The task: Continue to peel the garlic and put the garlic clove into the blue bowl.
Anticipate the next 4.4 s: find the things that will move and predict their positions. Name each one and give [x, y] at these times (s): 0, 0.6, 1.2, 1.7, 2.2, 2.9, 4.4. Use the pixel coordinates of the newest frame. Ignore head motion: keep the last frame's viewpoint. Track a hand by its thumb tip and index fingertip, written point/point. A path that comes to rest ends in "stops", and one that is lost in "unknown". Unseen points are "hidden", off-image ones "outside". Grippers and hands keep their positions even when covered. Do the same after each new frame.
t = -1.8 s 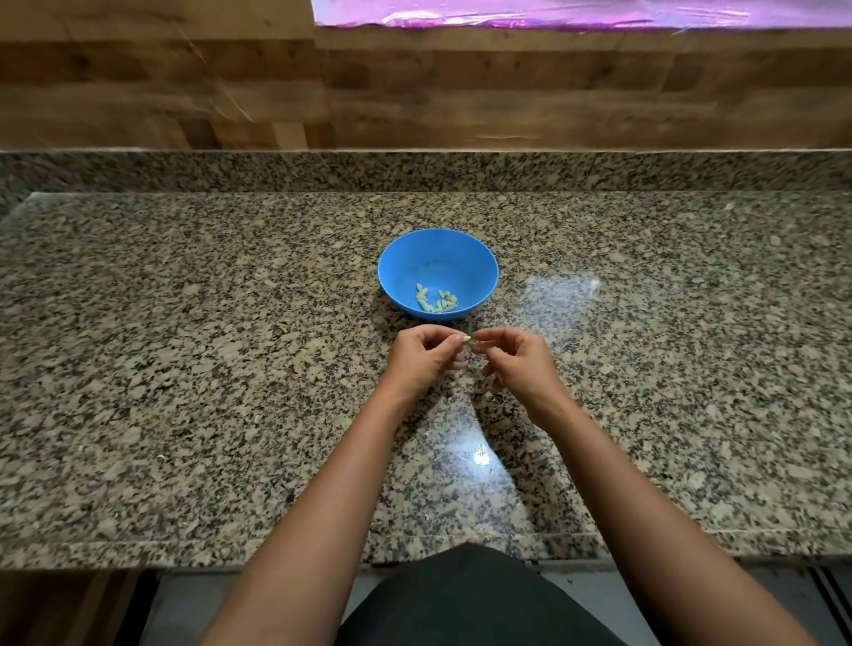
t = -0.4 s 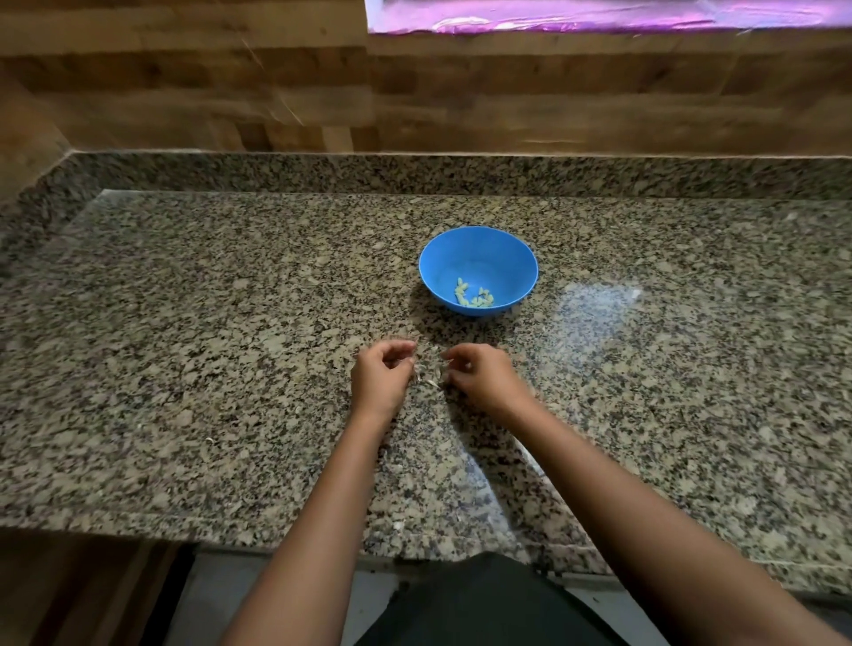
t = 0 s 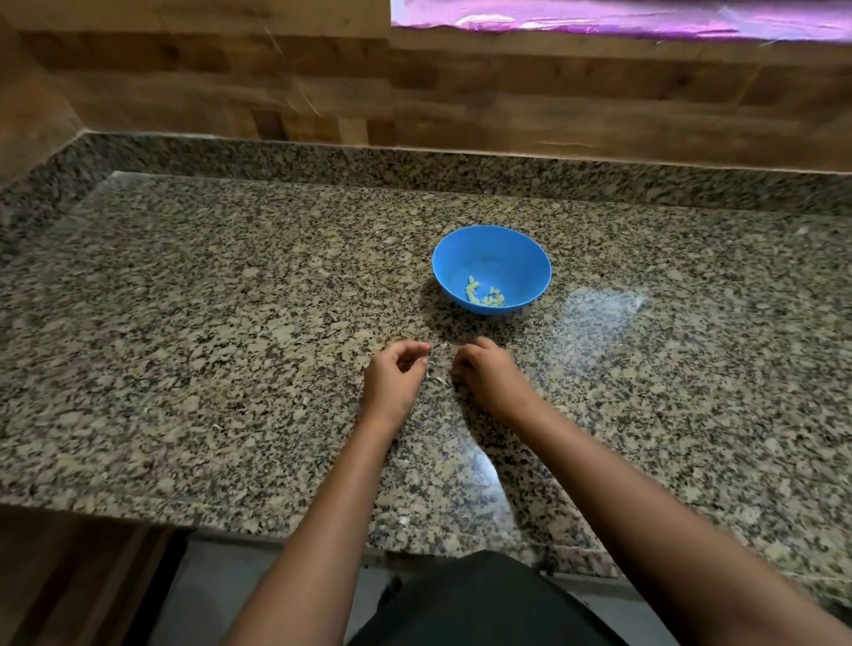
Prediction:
left hand: [423, 356]/[428, 345] [437, 366]/[445, 356] [470, 387]/[467, 374] [492, 415]/[485, 382] [497, 385]/[498, 384] [501, 360]/[504, 379] [518, 377]/[513, 382]
right hand: [460, 367]/[458, 367] [463, 368]/[467, 366] [505, 373]/[496, 372] [512, 387]/[505, 383] [507, 388]/[498, 384] [513, 375]/[509, 383] [524, 384]/[518, 390]

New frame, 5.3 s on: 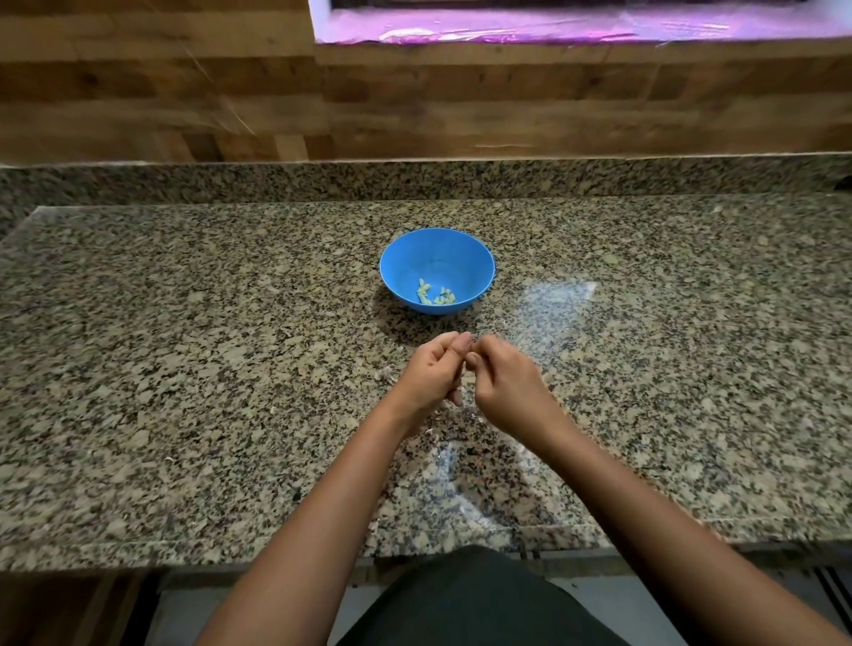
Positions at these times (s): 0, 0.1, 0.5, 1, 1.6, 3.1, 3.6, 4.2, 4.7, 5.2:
small garlic clove: [470, 349] [466, 355] [461, 361] [464, 363] [460, 371] [456, 366] [467, 366] [469, 373] [472, 363] [477, 366]
left hand: [470, 336]/[480, 359] [471, 339]/[475, 360] [463, 347]/[459, 374] [461, 351]/[462, 364] [457, 364]/[459, 363] [453, 370]/[457, 367] [450, 370]/[454, 359] [466, 376]/[461, 379] [470, 362]/[469, 373] [466, 363]/[468, 360]
right hand: [470, 357]/[471, 370] [465, 354]/[465, 371] [473, 368]/[469, 375] [469, 363]/[465, 365] [465, 370]/[466, 378] [461, 374]/[456, 375] [470, 372]/[459, 376] [472, 370]/[466, 385] [473, 363]/[471, 372] [479, 365]/[470, 373]

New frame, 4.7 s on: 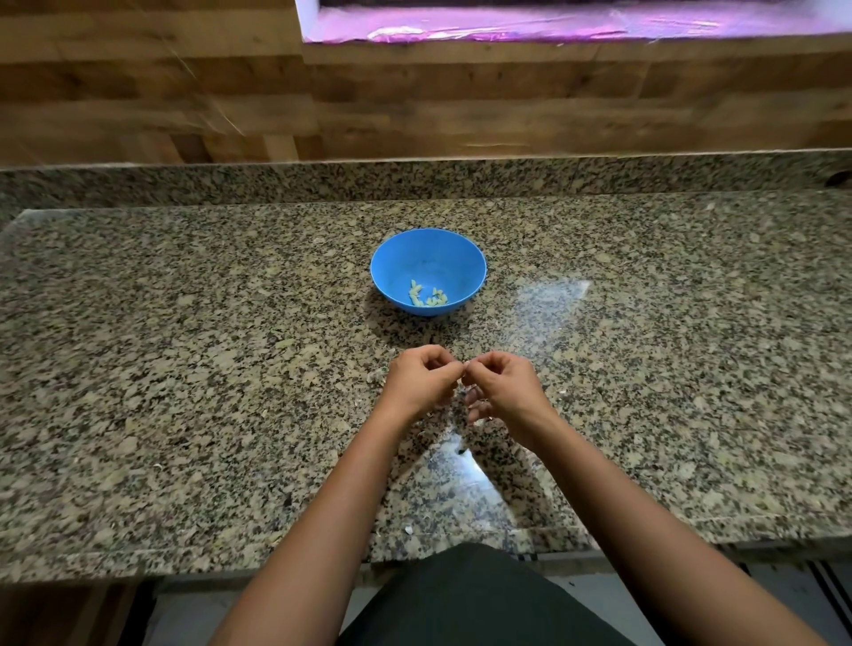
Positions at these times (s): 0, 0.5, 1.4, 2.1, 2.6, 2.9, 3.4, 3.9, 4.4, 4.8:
small garlic clove: [463, 365] [468, 368] [481, 356] hidden hidden hidden hidden hidden hidden hidden
bunch of garlic skins: hidden hidden hidden hidden [385, 385] [385, 385] [382, 388] [380, 391] [377, 394] [371, 396]
left hand: [461, 364]/[460, 375] [457, 365]/[459, 362] [447, 364]/[453, 359] [444, 364]/[448, 349] [382, 402]/[385, 383] [393, 413]/[391, 389] [399, 397]/[391, 362] [379, 385]/[370, 353] [374, 393]/[379, 380] [366, 401]/[369, 386]
right hand: [464, 365]/[462, 374] [470, 367]/[461, 374] [481, 364]/[477, 359] [476, 351]/[484, 343] [399, 400]/[443, 346] [433, 413]/[425, 375] [462, 417]/[457, 410] [457, 411]/[452, 406] [451, 401]/[447, 397] [402, 450]/[423, 391]

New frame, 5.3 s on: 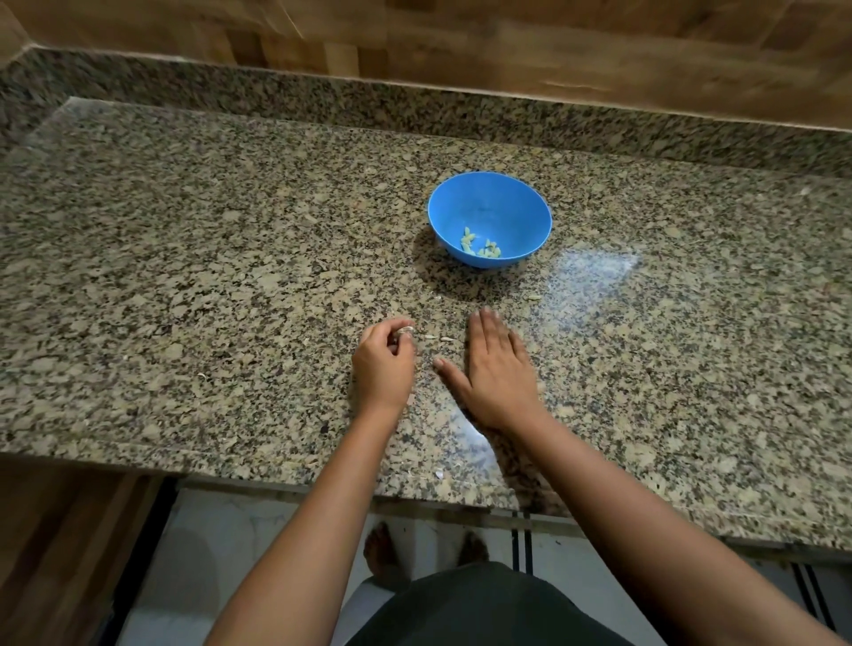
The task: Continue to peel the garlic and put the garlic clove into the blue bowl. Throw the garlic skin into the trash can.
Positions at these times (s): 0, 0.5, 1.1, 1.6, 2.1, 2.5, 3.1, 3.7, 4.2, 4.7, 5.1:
bunch of garlic skins: [403, 332] [367, 329] [394, 349] [375, 352] [286, 421] outside outside outside hidden hidden hidden
left hand: [406, 333]/[412, 321] [365, 331]/[364, 316] [388, 350]/[391, 338] [376, 355]/[379, 339] [289, 419]/[282, 409] outside outside outside outside outside [20, 430]/[25, 435]
right hand: [438, 356]/[478, 307] [379, 359]/[382, 319] [438, 393]/[460, 340] [398, 388]/[390, 371] [326, 427]/[308, 422] outside outside outside outside outside [143, 399]/[132, 401]

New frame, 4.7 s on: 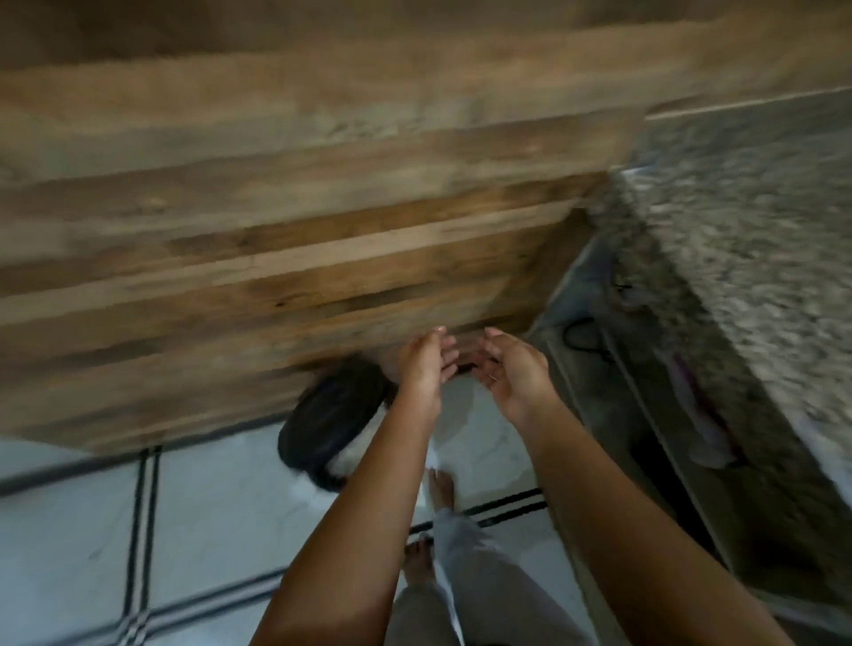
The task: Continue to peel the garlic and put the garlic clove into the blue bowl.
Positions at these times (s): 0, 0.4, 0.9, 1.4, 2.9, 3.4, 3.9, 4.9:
left hand: [439, 333]/[449, 330] outside outside outside outside outside outside outside
right hand: [486, 339]/[480, 330] outside outside outside outside outside outside outside

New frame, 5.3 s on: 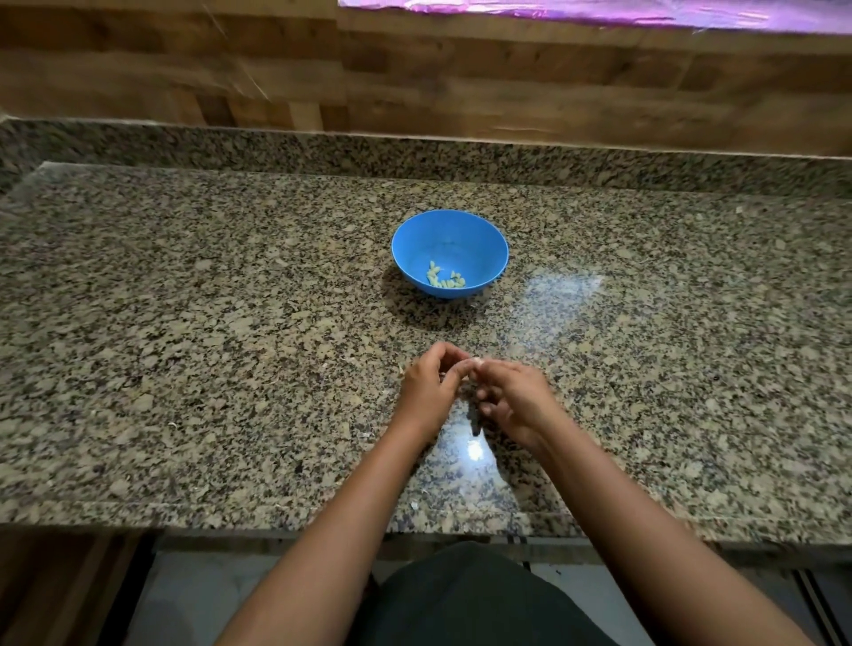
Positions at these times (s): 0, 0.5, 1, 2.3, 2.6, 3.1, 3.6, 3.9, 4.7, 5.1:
small garlic clove: [478, 362] [471, 345] [464, 350] [477, 356] [476, 359] [480, 359] [475, 355] [484, 347] stops
left hand: [470, 361]/[468, 360] [468, 331]/[472, 346] [461, 338]/[465, 346] [473, 358]/[468, 348] [474, 361]/[462, 351] [476, 358]/[457, 347] [473, 354]/[463, 348] [480, 346]/[481, 349] [481, 350]/[484, 353] [482, 346]/[486, 354]
right hand: [474, 366]/[466, 368] [469, 348]/[465, 358] [467, 351]/[466, 359] [479, 359]/[480, 350] [478, 360]/[481, 352] [481, 358]/[490, 352] [487, 349]/[480, 339] [488, 351]/[484, 351] stops

